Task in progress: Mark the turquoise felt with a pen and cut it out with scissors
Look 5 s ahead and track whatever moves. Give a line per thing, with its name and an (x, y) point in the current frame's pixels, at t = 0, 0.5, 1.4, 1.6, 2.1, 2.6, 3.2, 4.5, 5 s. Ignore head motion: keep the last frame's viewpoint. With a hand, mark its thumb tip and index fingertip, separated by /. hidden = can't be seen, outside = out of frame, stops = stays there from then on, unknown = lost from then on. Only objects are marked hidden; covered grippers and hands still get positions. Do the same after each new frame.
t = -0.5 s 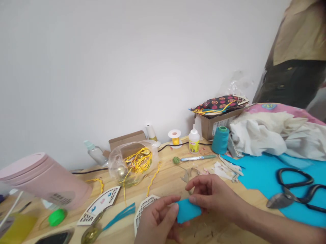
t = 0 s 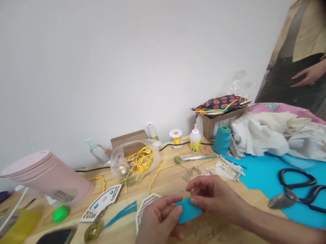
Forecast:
small turquoise felt piece: (188, 211) (189, 209) (189, 216) (188, 219) (195, 222) (194, 226) (189, 212) stops
left hand: (187, 204)/(184, 200) (190, 209)/(185, 201) (194, 212)/(191, 214) (191, 209)/(190, 218) (191, 217)/(197, 227) unknown
right hand: (188, 201)/(187, 193) (190, 207)/(187, 194) (187, 210)/(193, 217) (189, 207)/(191, 217) (191, 210)/(197, 223) (194, 207)/(208, 227) (190, 194)/(206, 216) (189, 204)/(199, 216) (212, 154)/(211, 157)

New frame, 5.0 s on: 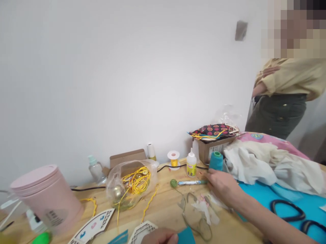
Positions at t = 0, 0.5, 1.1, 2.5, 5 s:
blue and white patterned pen with green grip: (193, 182) (202, 180) (208, 213) outside (197, 237)
right hand: (208, 180)/(207, 183) (213, 188)/(213, 190) (187, 231)/(190, 236) outside/(183, 243) outside

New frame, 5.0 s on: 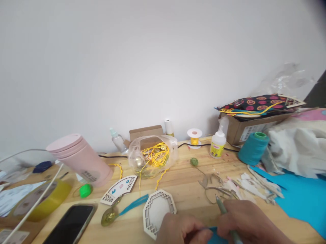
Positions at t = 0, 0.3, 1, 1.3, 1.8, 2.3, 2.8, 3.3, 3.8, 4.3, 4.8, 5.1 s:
small turquoise felt piece: (216, 237) (211, 229) (212, 227) (213, 230) (209, 225) (209, 223) (211, 223) (205, 224) (213, 235) (217, 234) (216, 235) (212, 225)
blue and white patterned pen with green grip: (231, 227) (233, 227) (237, 228) (234, 225) (232, 225) (232, 225) (232, 225) (234, 225) (251, 231) (262, 235) (257, 233) (261, 234)
right hand: (223, 238)/(224, 243) (223, 217)/(226, 237) (216, 221)/(219, 224) (215, 217)/(217, 224) (217, 228)/(210, 213) unknown

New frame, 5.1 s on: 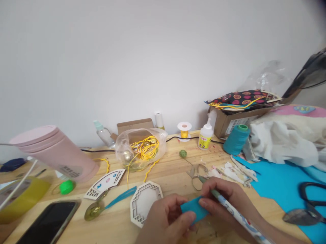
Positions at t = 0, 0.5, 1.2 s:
small turquoise felt piece: (195, 209) (193, 209) (195, 222)
blue and white patterned pen with green grip: (236, 213) (234, 212) (228, 217)
left hand: (198, 208)/(195, 212) (199, 212)/(192, 205) (200, 209)/(199, 222)
right hand: (199, 198)/(205, 200) (199, 201)/(205, 202) (200, 207)/(203, 213)

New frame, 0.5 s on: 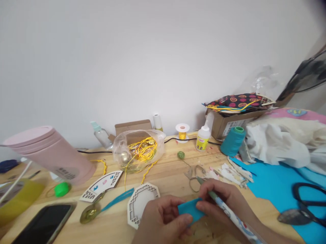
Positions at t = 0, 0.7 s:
small turquoise felt piece: (191, 211) (193, 224)
blue and white patterned pen with green grip: (230, 213) (225, 218)
left hand: (197, 213)/(190, 207) (197, 210)/(197, 224)
right hand: (197, 203)/(203, 204) (197, 208)/(200, 214)

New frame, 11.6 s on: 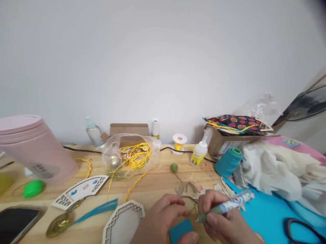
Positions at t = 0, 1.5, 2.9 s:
blue and white patterned pen with green grip: (226, 207) (234, 185) (257, 183)
left hand: (194, 236)/(194, 217) (207, 185)/(204, 187) (187, 175)/(188, 174)
right hand: (208, 213)/(207, 214) (209, 177)/(210, 187) (224, 171)/(224, 181)

